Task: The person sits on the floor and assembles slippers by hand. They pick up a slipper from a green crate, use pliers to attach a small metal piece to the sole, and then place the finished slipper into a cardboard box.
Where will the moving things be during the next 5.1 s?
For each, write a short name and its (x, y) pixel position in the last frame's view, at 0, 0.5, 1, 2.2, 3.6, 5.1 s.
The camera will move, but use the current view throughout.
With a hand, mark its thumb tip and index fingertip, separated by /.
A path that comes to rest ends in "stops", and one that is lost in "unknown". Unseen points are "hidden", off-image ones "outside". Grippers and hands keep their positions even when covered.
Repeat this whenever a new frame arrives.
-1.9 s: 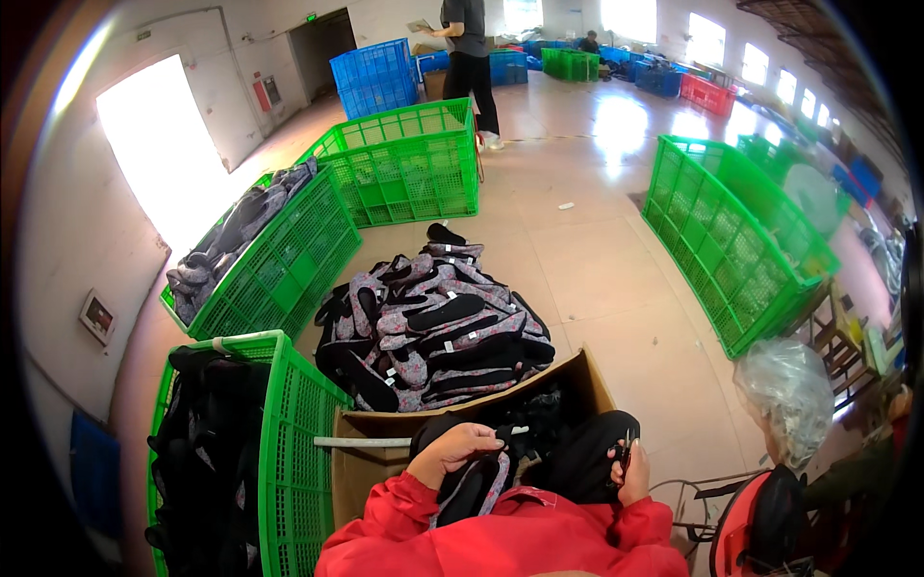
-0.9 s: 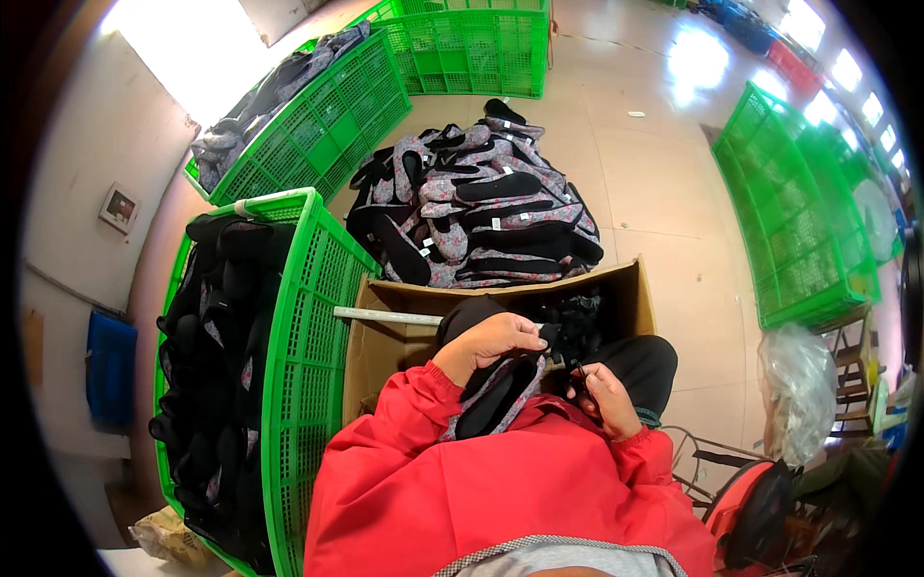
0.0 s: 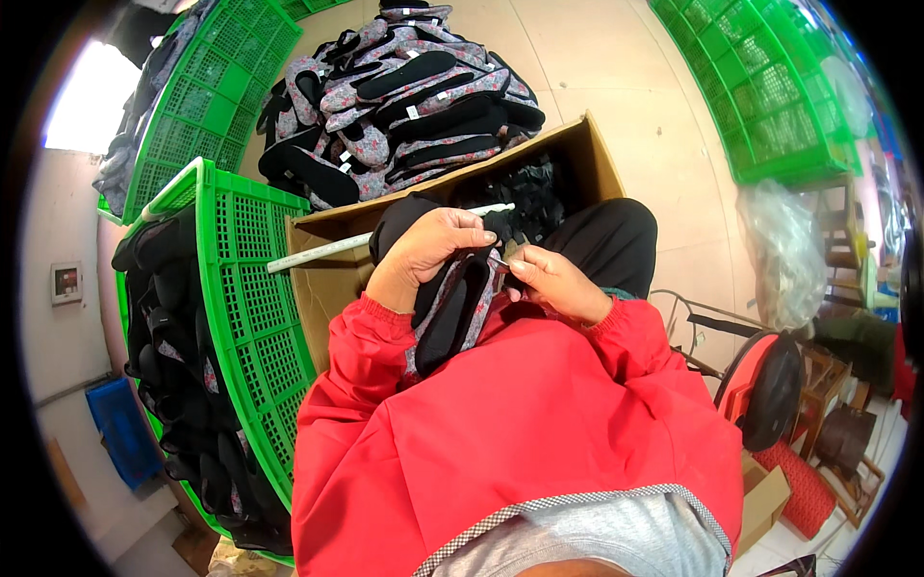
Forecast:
black slipper with floral lining: (462, 300) (461, 302) (458, 299) (460, 298) (466, 303) (490, 303)
small metal thread snips: (510, 257) (504, 255) (494, 256) (496, 254) (508, 275) (538, 240)
left hand: (489, 238)/(488, 241) (493, 237)/(492, 242) (495, 238)/(491, 242) (496, 239)/(492, 244) (459, 271)/(459, 260) (477, 310)/(471, 310)
right hand: (514, 261)/(507, 277) (503, 256)/(505, 276) (501, 250)/(497, 269) (499, 254)/(504, 273) (516, 275)/(510, 286) (513, 247)/(521, 249)

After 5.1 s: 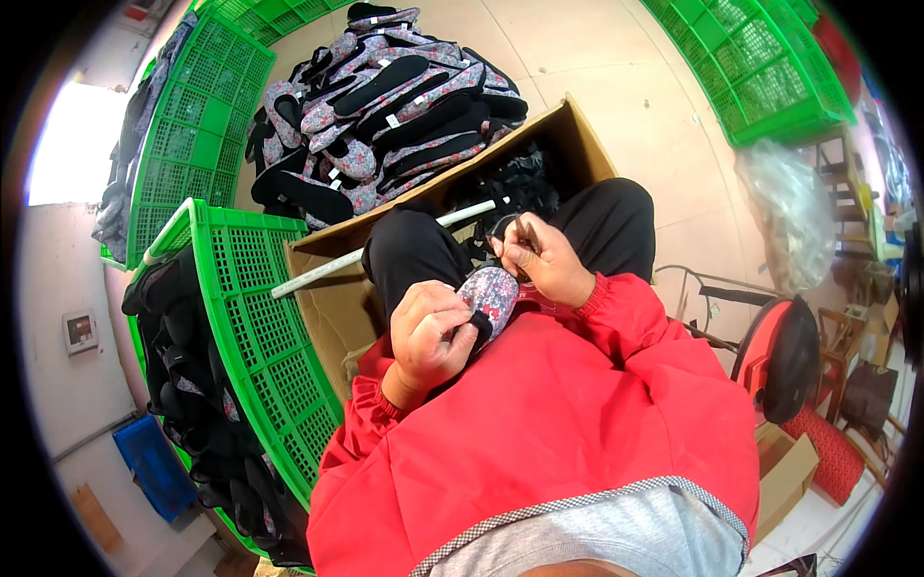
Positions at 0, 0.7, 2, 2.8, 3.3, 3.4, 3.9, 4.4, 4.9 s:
black slipper with floral lining: (482, 307) (470, 310) (467, 312) (400, 328) (415, 293) (427, 271) (431, 227) (439, 239) (467, 321)
small metal thread snips: (525, 237) (526, 193) (508, 238) (495, 243) (443, 229) hidden hidden hidden (474, 259)
left hand: (472, 315)/(463, 317) (476, 297)/(485, 285) (471, 297)/(463, 242) (400, 281)/(424, 273) (390, 257)/(371, 218) (402, 240)/(380, 213) (400, 229)/(373, 201) (405, 224)/(396, 214) (448, 311)/(448, 302)
right hand: (501, 247)/(510, 248) (500, 205)/(508, 211) (494, 246)/(489, 254) (483, 257)/(487, 266) (437, 270)/(425, 212) (423, 260)/(416, 198) (431, 206)/(401, 168) (434, 206)/(409, 188) (494, 287)/(469, 287)

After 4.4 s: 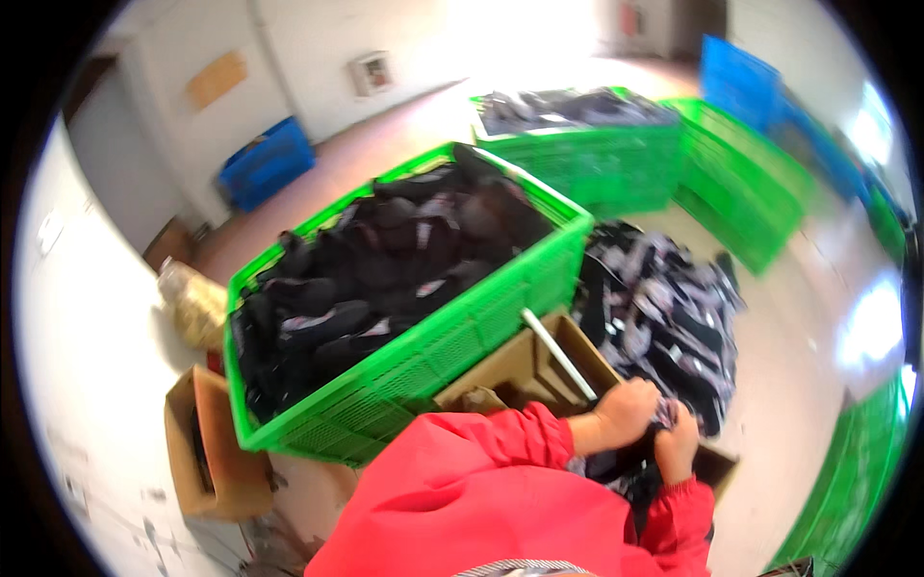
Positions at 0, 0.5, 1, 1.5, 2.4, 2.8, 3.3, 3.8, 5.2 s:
black slipper with floral lining: (644, 436) (619, 479) (618, 482) (600, 435) (619, 450) (618, 457) (610, 470) (597, 479) (594, 479)
small metal thread snips: hidden (657, 462) (650, 462) (634, 468) (640, 485) (638, 485) (642, 495) (626, 496) (610, 482)
left hand: (648, 410)/(651, 402) (619, 465)/(622, 462) (625, 453)/(635, 473) (589, 391)/(617, 401) (630, 427)/(637, 423) (638, 451)/(640, 446) (624, 464)/(635, 458) (632, 467)/(631, 465) (634, 466)/(633, 463)
right hand: (662, 421)/(667, 401) (646, 483)/(641, 469) (630, 466)/(630, 456) (626, 465)/(614, 458) (619, 479)/(631, 468) (615, 479)/(629, 469) (621, 487)/(627, 484) (624, 501)/(620, 493) (609, 491)/(606, 488)

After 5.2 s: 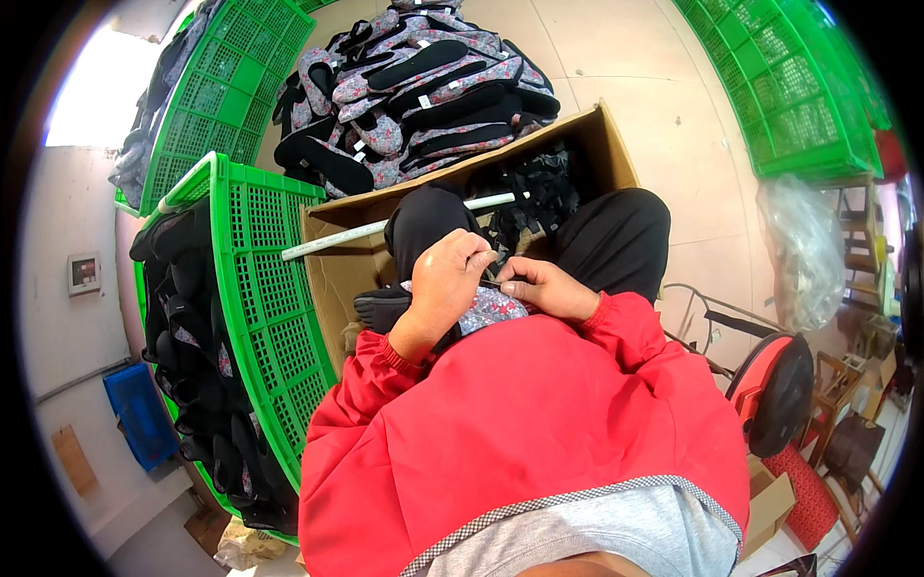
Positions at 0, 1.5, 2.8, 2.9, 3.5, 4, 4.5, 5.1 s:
black slipper with floral lining: (468, 312) (453, 300) (448, 299) stops
small metal thread snips: (495, 281) (533, 227) (497, 253) (496, 254) (464, 268) (456, 265) (455, 264) (479, 256)
left hand: (488, 254)/(485, 251) (448, 288)/(439, 272) (430, 264)/(425, 265) (430, 263)/(425, 266) (431, 263)/(424, 263) (430, 260)/(425, 262) (430, 258)/(423, 261) (389, 248)/(388, 251)
right hand: (503, 290)/(499, 288) (515, 237)/(509, 238) (496, 265)/(501, 244) (495, 266)/(501, 244) (469, 278)/(472, 261) (464, 275)/(470, 258) (462, 274)/(469, 257) (479, 262)/(476, 243)

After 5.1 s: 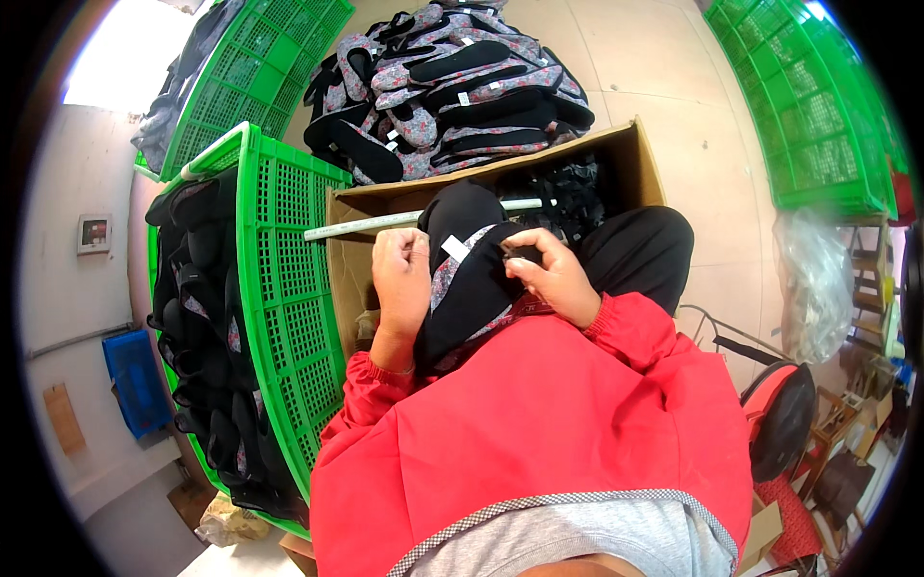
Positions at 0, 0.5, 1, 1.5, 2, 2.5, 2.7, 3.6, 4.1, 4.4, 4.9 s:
black slipper with floral lining: (469, 296) (469, 296) (486, 290) (484, 282) (478, 278) (467, 275) (469, 276) (471, 276) (472, 275) (470, 269) (541, 193)
small metal thread snips: (513, 255) (557, 252) (536, 275) (523, 265) (523, 249) (549, 235) (534, 238) (509, 253) (508, 251) (529, 241) (646, 207)
left hand: (421, 239)/(420, 242) (482, 204)/(484, 192) (477, 270)/(449, 236) (482, 271)/(448, 235) (469, 264)/(439, 231) (446, 242)/(453, 222) (444, 242)/(463, 227) (446, 243)/(465, 230) (449, 244)/(468, 230) (439, 238)/(441, 213) (551, 258)/(579, 247)
right hand: (512, 261)/(510, 242) (540, 258)/(533, 260) (516, 285)/(515, 278) (508, 269)/(519, 271) (518, 250)/(524, 255) (538, 237)/(536, 250) (528, 240)/(530, 236) (507, 262)/(509, 247) (507, 261)/(509, 247) (528, 248)/(530, 233) (632, 209)/(599, 188)

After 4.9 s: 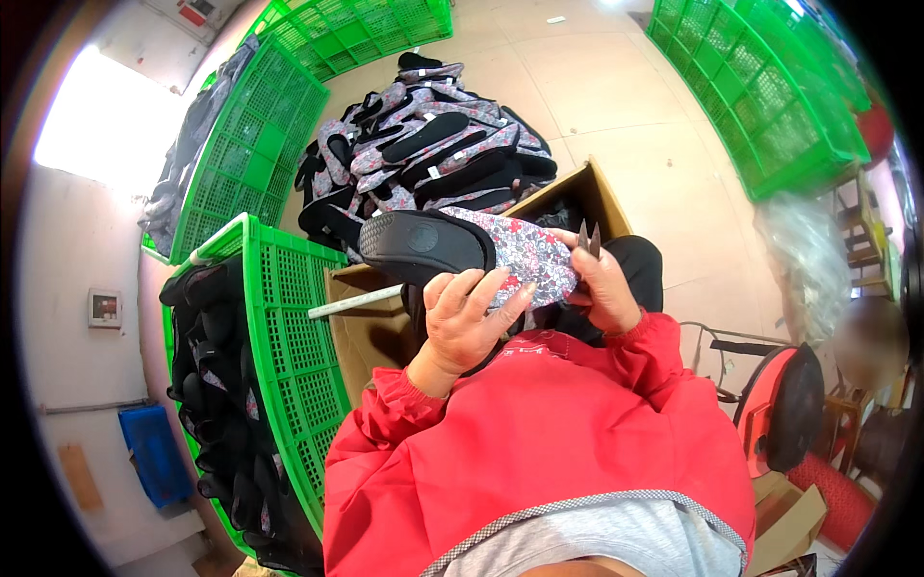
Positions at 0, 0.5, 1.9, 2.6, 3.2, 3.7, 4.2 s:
black slipper with floral lining: (469, 254) (529, 266) (455, 312) (451, 314) (433, 311) (442, 308) (445, 298)
small metal thread snips: (589, 242) (609, 272) (455, 266) (452, 270) (452, 290) (474, 283) (478, 285)
left hand: (509, 305)/(528, 291) (525, 275)/(518, 257) (432, 314)/(428, 308) (452, 333)/(445, 330) (421, 329)/(410, 316) (415, 316)/(411, 297) (450, 321)/(443, 296)
right hand: (574, 247)/(547, 235) (580, 279)/(577, 254) (443, 297)/(448, 290) (435, 294)/(442, 285) (436, 304)/(440, 285) (459, 294)/(473, 285) (467, 301)/(478, 292)

